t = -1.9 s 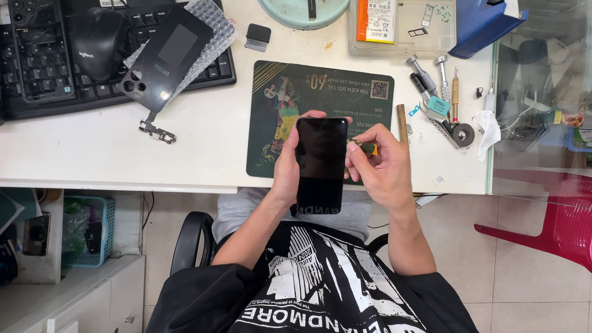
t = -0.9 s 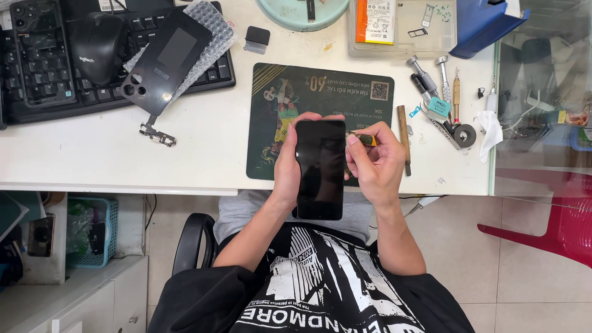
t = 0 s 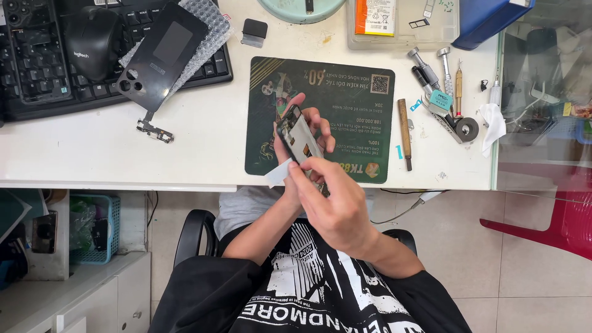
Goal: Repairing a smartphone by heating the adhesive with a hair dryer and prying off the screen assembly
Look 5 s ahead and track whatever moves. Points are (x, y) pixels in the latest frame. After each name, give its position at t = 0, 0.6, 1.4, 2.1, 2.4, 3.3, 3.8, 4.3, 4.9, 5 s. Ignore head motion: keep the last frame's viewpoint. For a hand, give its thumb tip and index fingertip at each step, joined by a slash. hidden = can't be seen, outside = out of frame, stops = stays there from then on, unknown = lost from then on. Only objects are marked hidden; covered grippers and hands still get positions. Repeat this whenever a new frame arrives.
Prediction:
black smartphone with exposed internals: (302, 146) (243, 160) (295, 172) (316, 159) (319, 155) (312, 149) (319, 145) (297, 144) (270, 131) (268, 131)
small metal pry blade with yellow grip: hidden hidden hidden (352, 153) (343, 144) (358, 138) (371, 131) (348, 145) (336, 168) (336, 170)
thin white plastic pry card: (278, 173) (205, 177) (257, 168) hidden hidden hidden hidden hidden hidden hidden
left hand: (276, 120)/(303, 98) (202, 139)/(228, 102) (275, 132)/(314, 108) (314, 143)/(291, 111) (341, 179)/(287, 109) (313, 152)/(288, 103) (291, 132)/(333, 125) (269, 125)/(314, 117) (235, 123)/(283, 109) (232, 125)/(276, 107)
right hand: (302, 173)/(293, 165) (346, 154)/(346, 144) (347, 134)/(344, 132) (342, 174)/(345, 161) (344, 168)/(344, 150) (342, 139)/(340, 132) (349, 131)/(349, 129) (329, 147)/(326, 146) (321, 168)/(320, 168) (322, 167)/(321, 166)

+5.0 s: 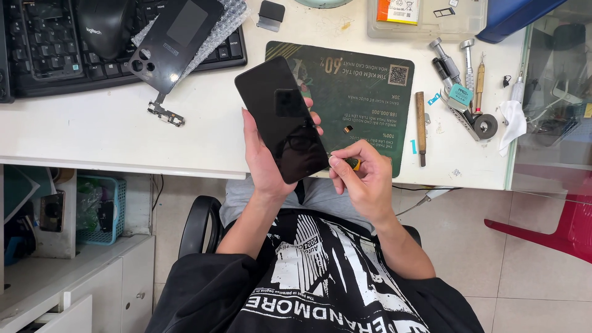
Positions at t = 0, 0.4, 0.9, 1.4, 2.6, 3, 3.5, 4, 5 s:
black smartphone with exposed internals: (282, 119) (285, 124) (266, 135) (276, 136) (283, 131) (284, 126) (281, 125) (277, 124) (279, 129)
small metal pry blade with yellow grip: (350, 163) (356, 173) (340, 181) (349, 174) (340, 156) (339, 153) (337, 142) (343, 143) (347, 158)
left hand: (246, 112)/(292, 95) (249, 124)/(287, 98) (229, 138)/(268, 110) (240, 144)/(280, 112) (241, 133)/(289, 108) (245, 122)/(294, 105) (244, 122)/(285, 103) (241, 129)/(293, 106) (245, 140)/(284, 111)
right hand: (335, 159)/(334, 158) (344, 164)/(343, 163) (326, 176)/(327, 170) (339, 172)/(340, 170) (340, 155)/(338, 153) (340, 148)/(339, 147) (334, 143)/(330, 142) (345, 148)/(344, 143) (337, 150)/(334, 146)

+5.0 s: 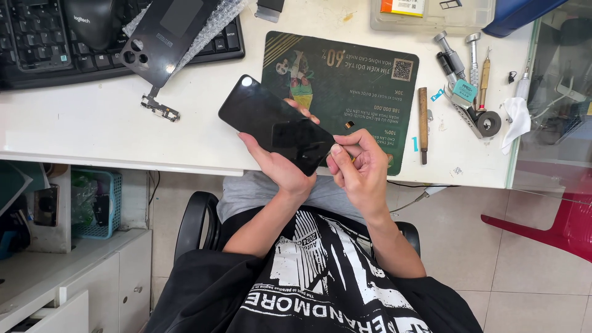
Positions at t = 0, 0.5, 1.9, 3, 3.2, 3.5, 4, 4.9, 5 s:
black smartphone with exposed internals: (278, 125) (277, 127) (277, 121) (275, 123) (275, 124) (281, 123) (299, 123) (304, 149) (306, 152)
small metal pry blade with yellow grip: (347, 155) (344, 151) (332, 157) (339, 155) (335, 154) (336, 155) hidden hidden hidden
left hand: (242, 136)/(283, 107) (241, 139)/(281, 106) (242, 133)/(287, 104) (242, 137)/(283, 105) (241, 139)/(281, 105) (244, 130)/(284, 100) (281, 117)/(242, 83) (317, 188)/(253, 78) (318, 193)/(256, 80)
right hand: (337, 148)/(334, 142) (335, 148)/(337, 144) (333, 150)/(332, 163) (334, 151)/(333, 153) (335, 153)/(336, 152) (338, 156)/(337, 156) (356, 170)/(345, 173) (366, 199)/(355, 207) (368, 202)/(356, 210)

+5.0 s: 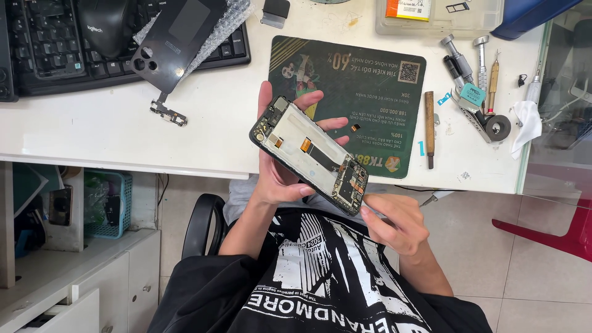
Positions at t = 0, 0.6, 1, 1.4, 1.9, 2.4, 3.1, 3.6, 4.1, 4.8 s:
black smartphone with exposed internals: (309, 155) (312, 158) (314, 156) (335, 154) (339, 121) (353, 113) (341, 103) (349, 106) (340, 98) (345, 105)
thin white plastic pry card: hidden hidden hidden (397, 204) (391, 131) hidden hidden hidden hidden hidden
left hand: (320, 197)/(259, 84) (305, 184)/(273, 91) (304, 179)/(275, 100) (301, 165)/(295, 103) (332, 139)/(316, 104) (374, 112)/(344, 107) (369, 107)/(330, 109) (371, 110)/(338, 113) (371, 106)/(331, 105) (376, 110)/(341, 113)
right hand: (371, 206)/(359, 214) (374, 205)/(366, 213) (378, 199)/(369, 204) (392, 193)/(395, 195) (387, 114)/(385, 125) (368, 95)/(371, 107) (377, 82)/(365, 101) (400, 92)/(371, 105) (384, 92)/(397, 110) (395, 100)/(413, 116)

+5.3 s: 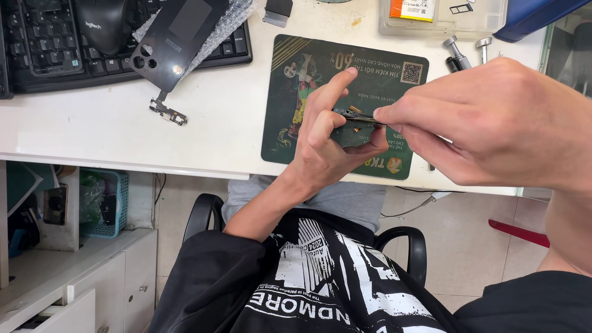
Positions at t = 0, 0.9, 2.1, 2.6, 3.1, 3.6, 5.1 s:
black smartphone with exposed internals: (357, 118) (357, 125) (358, 130) (356, 121) (360, 116) (357, 112) (349, 130)
thin white plastic pry card: hidden (414, 141) (376, 145) (371, 130) (374, 122) (376, 114) hidden
left hand: (377, 120)/(339, 125) (376, 129)/(329, 129) (377, 147)/(332, 141) (379, 135)/(329, 132) (383, 123)/(338, 124) (369, 112)/(338, 117) (379, 141)/(331, 141)
right hand: (408, 119)/(386, 116) (432, 155)/(439, 154) (396, 155)/(383, 160) (391, 129)/(389, 141) (414, 113)/(410, 141) (426, 105)/(432, 135) (432, 120)/(422, 157)

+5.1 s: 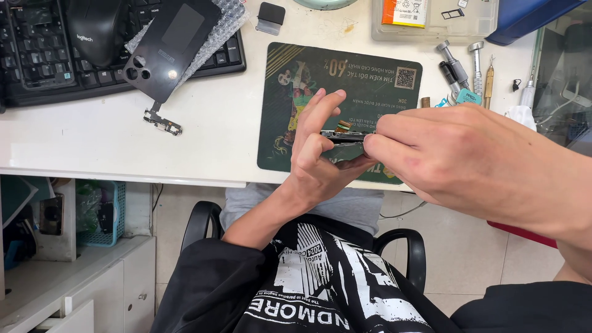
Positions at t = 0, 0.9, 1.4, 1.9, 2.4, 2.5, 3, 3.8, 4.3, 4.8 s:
black smartphone with exposed internals: (346, 137) (356, 133) (335, 125) (343, 142) (345, 129) (344, 122) (341, 115) (344, 112) (346, 121) (357, 137)
thin white plastic pry card: hidden (374, 138) (358, 129) (385, 170) (392, 160) (398, 148) (404, 127) (373, 112) hidden hidden
left hand: (377, 147)/(328, 149) (373, 132)/(333, 142) (363, 127)/(316, 133) (374, 150)/(322, 152) (373, 134)/(324, 138) (371, 126)/(325, 131) (361, 114)/(320, 121) (360, 114)/(316, 116) (371, 130)/(319, 115) (380, 148)/(353, 135)
right hand: (429, 126)/(420, 162) (411, 130)/(392, 139) (393, 141)/(381, 131) (401, 143)/(386, 149) (411, 128)/(385, 132) (417, 126)/(388, 127) (385, 117)/(385, 115) (392, 110)/(397, 129) (385, 131)/(395, 153) (383, 145)/(398, 166)

